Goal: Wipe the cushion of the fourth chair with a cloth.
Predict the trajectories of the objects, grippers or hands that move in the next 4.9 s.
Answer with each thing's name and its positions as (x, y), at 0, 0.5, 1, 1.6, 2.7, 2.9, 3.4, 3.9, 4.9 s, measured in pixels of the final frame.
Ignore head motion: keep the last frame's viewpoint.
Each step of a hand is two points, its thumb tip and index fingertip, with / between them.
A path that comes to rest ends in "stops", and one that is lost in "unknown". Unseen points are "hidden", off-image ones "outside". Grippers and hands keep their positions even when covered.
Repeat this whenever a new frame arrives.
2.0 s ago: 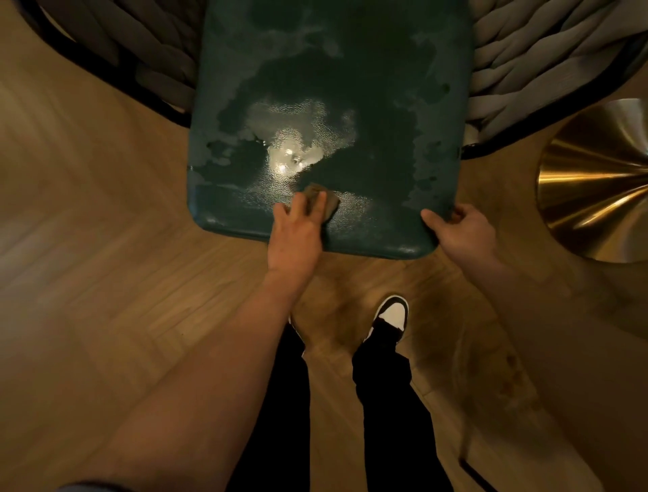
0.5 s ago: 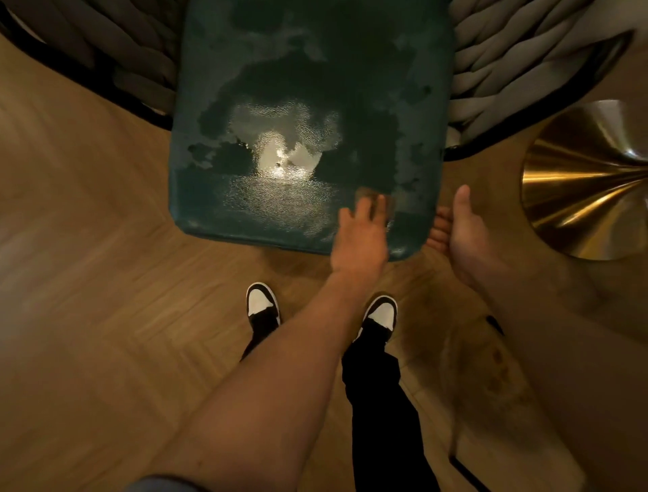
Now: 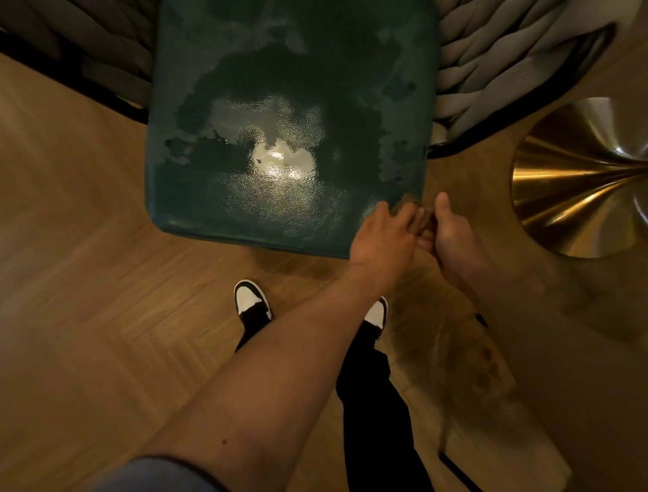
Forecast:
brown folded cloth: (409, 214) (301, 185) (167, 169) (161, 161) (414, 188) (391, 179) (238, 157) (127, 143) (360, 155)
left hand: (407, 237)/(417, 208) (287, 204)/(301, 167) (162, 193)/(166, 158) (164, 180)/(163, 152) (417, 211)/(423, 176) (383, 196)/(396, 164) (227, 182)/(236, 143) (133, 170)/(133, 133) (362, 181)/(363, 139)
right hand: (437, 195)/(410, 216) (380, 195)/(409, 184) (377, 195)/(409, 187) (410, 159)/(411, 177) (437, 157)/(412, 199) (414, 164)/(413, 182) (379, 177)/(406, 173) (377, 179)/(408, 174) (446, 148)/(411, 176)

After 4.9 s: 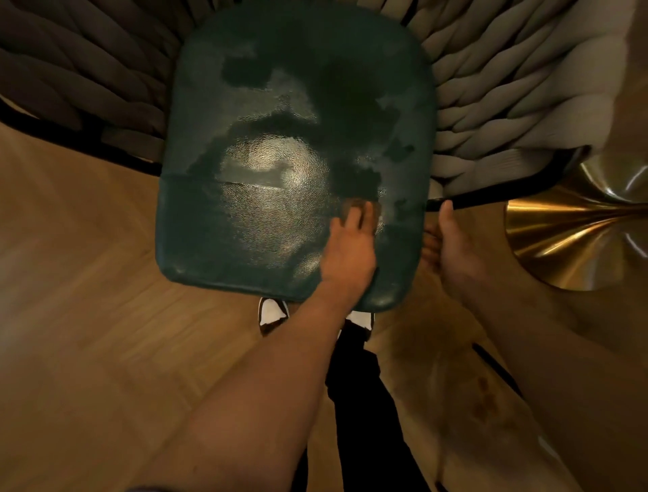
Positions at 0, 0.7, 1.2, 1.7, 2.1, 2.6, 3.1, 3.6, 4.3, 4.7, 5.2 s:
brown folded cloth: (360, 213) (388, 215) (257, 192) (148, 174) (168, 171) (318, 182) (413, 197) (333, 177) (172, 153) (171, 146) (318, 153)
left hand: (361, 238)/(363, 198) (379, 231)/(393, 201) (243, 212)/(252, 176) (154, 204)/(150, 166) (177, 195)/(166, 161) (324, 207)/(325, 167) (422, 224)/(425, 193) (319, 198)/(338, 163) (169, 182)/(172, 145) (186, 175)/(171, 136) (321, 180)/(319, 140)
right hand: (441, 210)/(409, 234) (417, 211)/(407, 226) (381, 208)/(413, 202) (377, 208)/(413, 199) (423, 158)/(416, 187) (445, 166)/(419, 200) (444, 177)/(429, 199) (390, 175)/(417, 178) (382, 178)/(420, 175) (389, 166)/(414, 172) (452, 134)/(425, 171)

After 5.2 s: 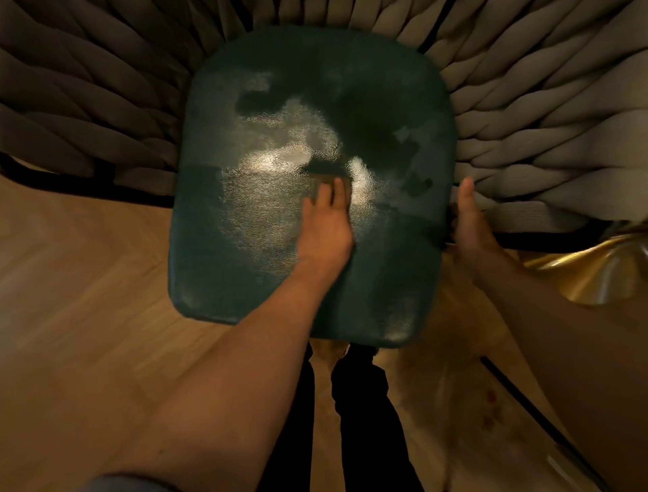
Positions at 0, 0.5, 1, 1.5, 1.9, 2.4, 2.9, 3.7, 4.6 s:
brown folded cloth: (333, 189) (434, 206) (358, 189) (230, 170) (168, 148) (279, 161) (433, 186) (342, 160) (188, 132)
left hand: (336, 216)/(334, 175) (439, 233)/(444, 203) (344, 208)/(361, 174) (219, 201)/(228, 162) (176, 181)/(170, 138) (283, 179)/(284, 153) (429, 212)/(440, 177) (327, 181)/(343, 144) (194, 163)/(185, 122)
right hand: (473, 175)/(440, 199) (459, 180)/(422, 205) (407, 197)/(432, 194) (391, 199)/(431, 195) (387, 198)/(433, 195) (414, 200)/(428, 198) (439, 234)/(434, 207) (411, 166)/(444, 165) (415, 146)/(437, 161)

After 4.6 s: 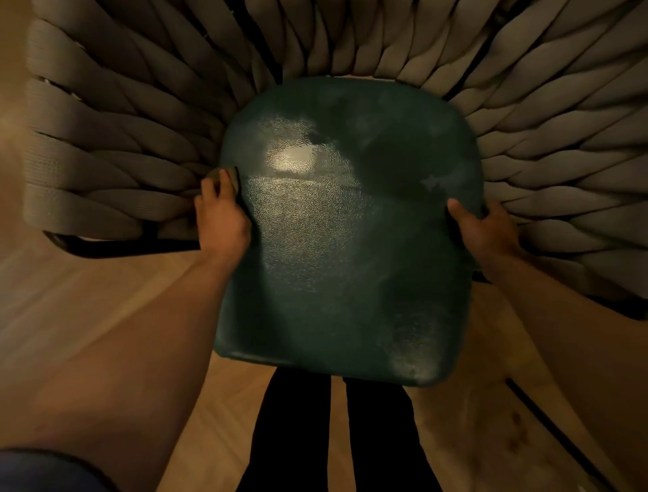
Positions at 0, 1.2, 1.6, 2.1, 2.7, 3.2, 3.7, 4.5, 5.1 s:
brown folded cloth: (224, 182) (452, 204) (354, 178) (242, 164) (288, 159) (461, 181) (422, 172) (223, 143) (289, 139)
left hand: (229, 211)/(221, 172) (446, 223)/(459, 205) (338, 201)/(355, 165) (236, 193)/(237, 154) (292, 192)/(289, 151) (461, 202)/(470, 178) (418, 191)/(435, 160) (223, 174)/(222, 135) (293, 172)/(292, 129)
right hand: (446, 194)/(465, 202) (481, 191)/(477, 199) (432, 189)/(467, 174) (427, 191)/(472, 176) (460, 182)/(466, 173) (510, 142)/(466, 165) (456, 168)/(472, 161) (420, 172)/(475, 156) (450, 146)/(460, 157)

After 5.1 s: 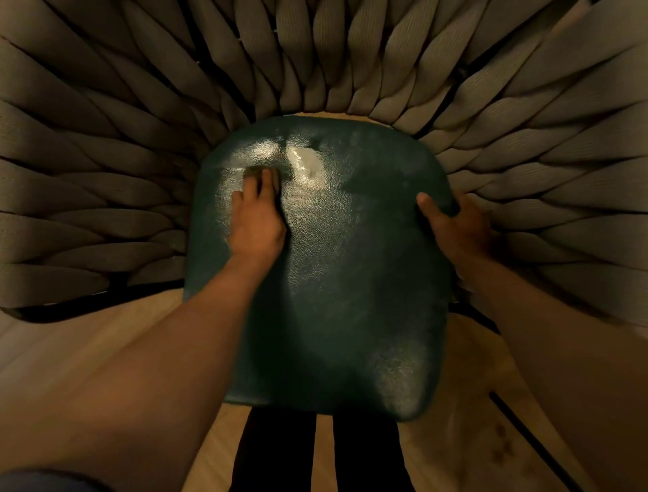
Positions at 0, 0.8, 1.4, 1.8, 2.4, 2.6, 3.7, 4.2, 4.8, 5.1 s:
brown folded cloth: (262, 180) (438, 200) (319, 175) (231, 167) (250, 159) (321, 158) (336, 158) (217, 151) (282, 139) (359, 140)
left hand: (267, 212)/(265, 169) (439, 223)/(450, 196) (308, 197)/(320, 159) (227, 196)/(231, 158) (259, 191)/(255, 152) (322, 192)/(322, 149) (322, 179)/(337, 141) (216, 177)/(222, 142) (284, 169)/(284, 129) (358, 167)/(361, 125)
right hand: (420, 190)/(432, 196) (467, 179)/(435, 198) (389, 192)/(439, 176) (388, 193)/(446, 171) (473, 140)/(464, 166) (483, 145)/(453, 182) (402, 173)/(430, 163) (379, 180)/(437, 155) (446, 125)/(421, 172) (468, 135)/(431, 164)

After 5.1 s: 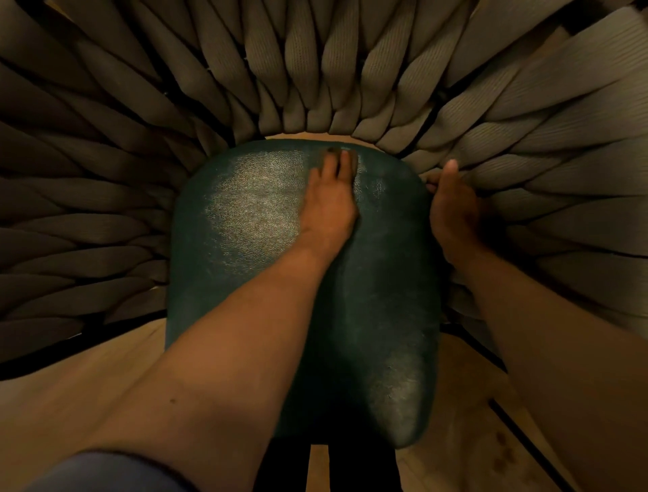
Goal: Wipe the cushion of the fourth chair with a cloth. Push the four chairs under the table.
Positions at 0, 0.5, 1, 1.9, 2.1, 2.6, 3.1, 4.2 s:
brown folded cloth: (341, 162) (410, 173) (296, 148) (264, 364) (344, 463) outside outside outside
left hand: (341, 190)/(343, 148) (403, 197)/(416, 161) (284, 168)/(302, 129) (262, 351)/(273, 340) (334, 428)/(353, 404) outside outside outside
right hand: (452, 158)/(416, 185) (424, 209)/(432, 177) (368, 241)/(413, 172) (356, 342)/(368, 324) (374, 405)/(375, 378) outside outside outside

